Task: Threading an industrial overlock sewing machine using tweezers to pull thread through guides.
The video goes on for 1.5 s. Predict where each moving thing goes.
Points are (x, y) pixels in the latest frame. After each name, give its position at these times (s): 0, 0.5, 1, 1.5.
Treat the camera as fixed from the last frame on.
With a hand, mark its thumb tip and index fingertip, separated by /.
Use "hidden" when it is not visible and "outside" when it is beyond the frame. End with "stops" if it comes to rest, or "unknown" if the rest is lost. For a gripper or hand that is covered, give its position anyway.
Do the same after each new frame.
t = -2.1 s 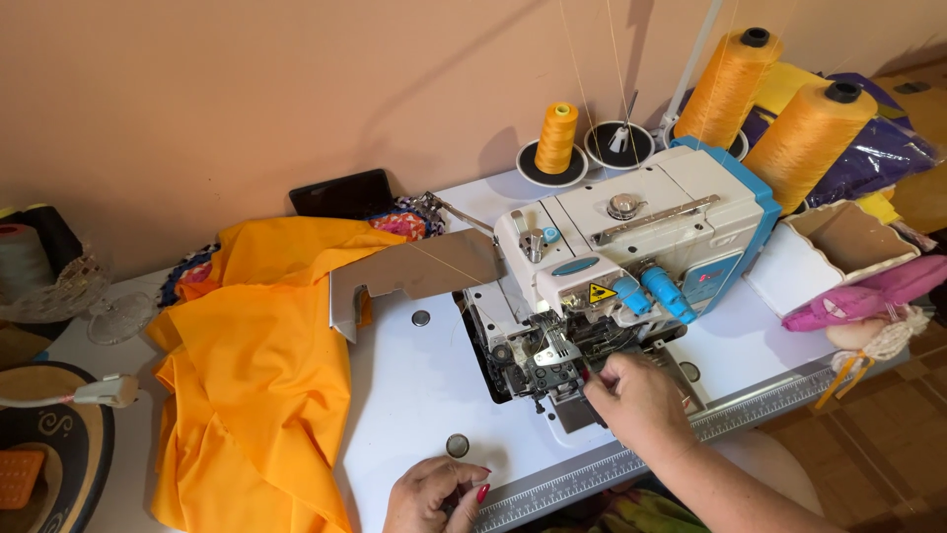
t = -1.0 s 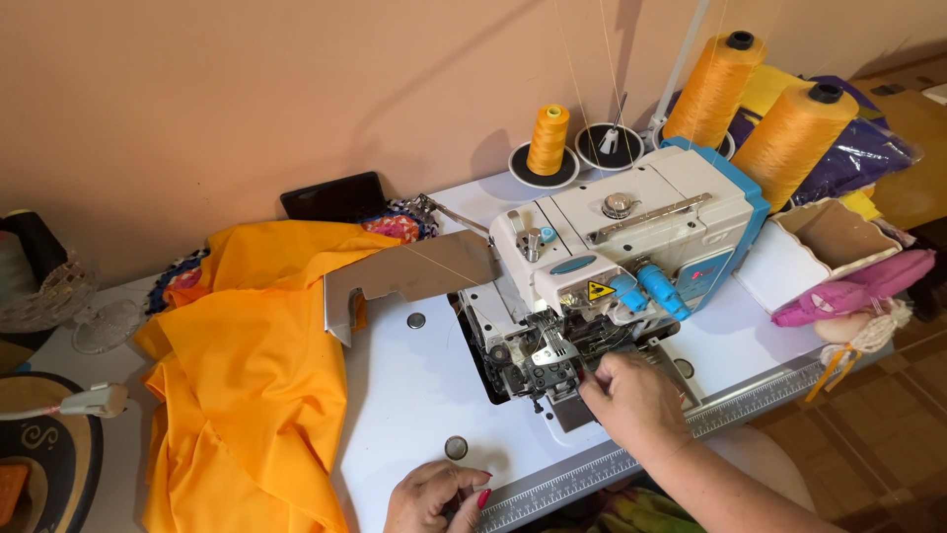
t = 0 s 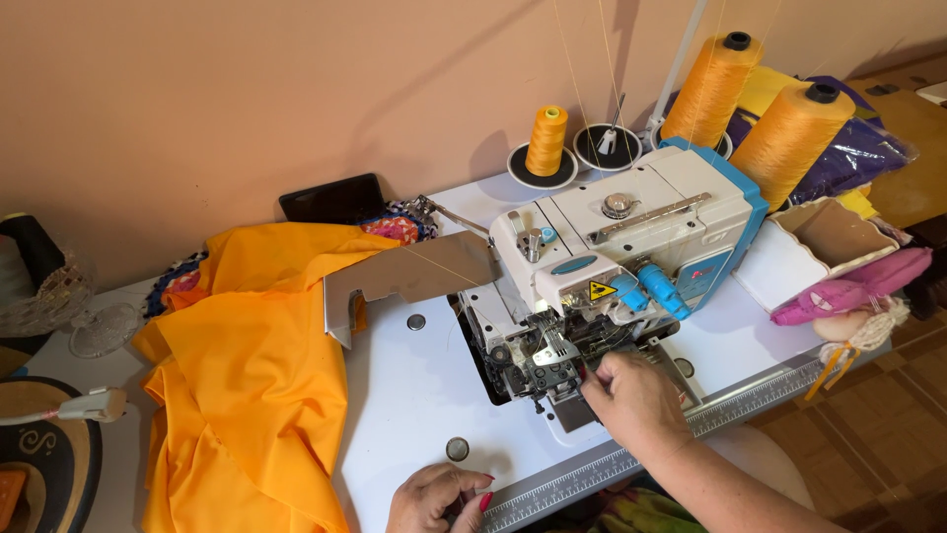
metal tweezers: (587, 372) (586, 374) (599, 399) (665, 400)
left hand: (488, 493)/(489, 481) (488, 491)/(489, 483) (517, 472)/(515, 445) (615, 399)/(621, 395)
right hand: (587, 380)/(604, 394) (591, 386)/(604, 396) (605, 409)/(624, 420) (676, 420)/(685, 424)

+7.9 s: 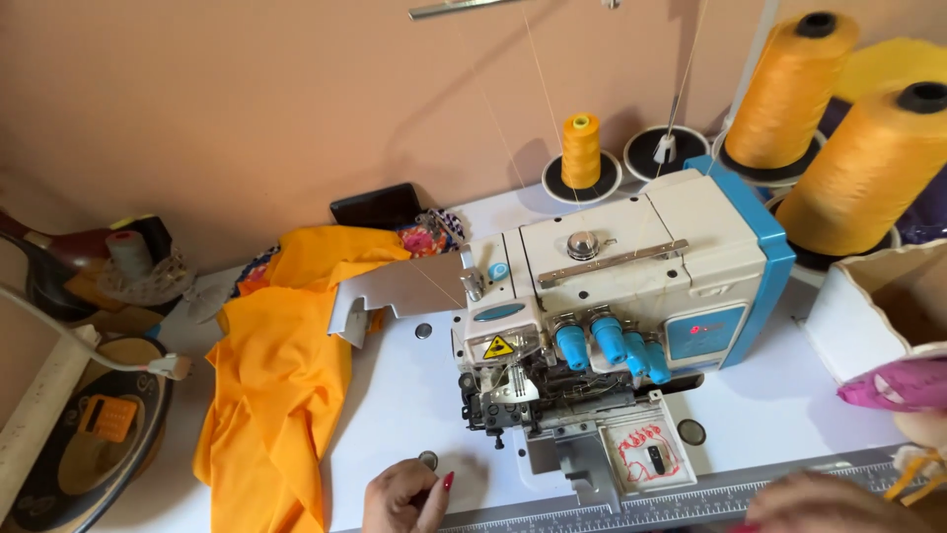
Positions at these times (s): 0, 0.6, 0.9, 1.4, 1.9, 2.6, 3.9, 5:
metal tweezers: hidden (609, 465) (557, 459) (554, 444) (555, 439) (556, 434) (599, 435) hidden

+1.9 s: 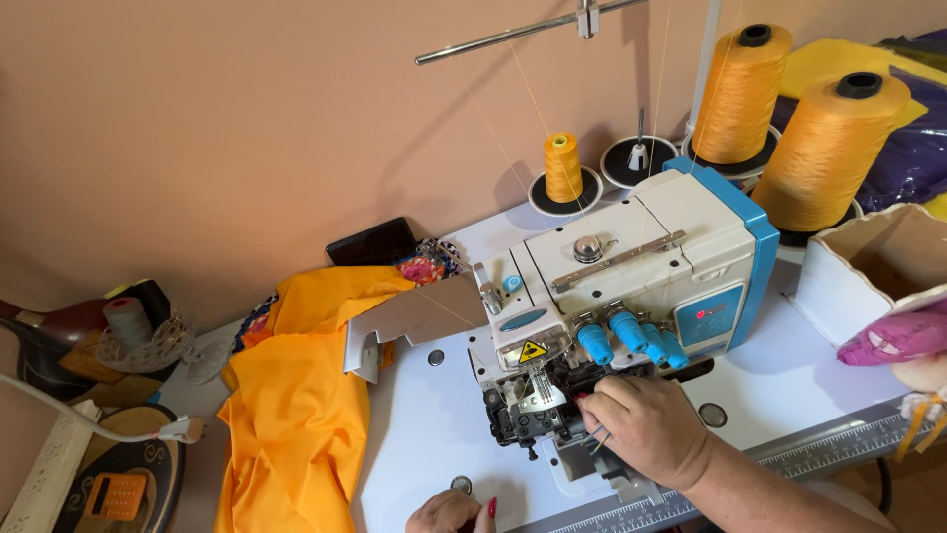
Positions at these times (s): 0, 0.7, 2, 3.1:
metal tweezers: (596, 437) (596, 433) (639, 426) hidden
right hand: (585, 401)/(593, 408) (585, 410)/(585, 404) (637, 448)/(625, 417) (592, 402)/(604, 415)

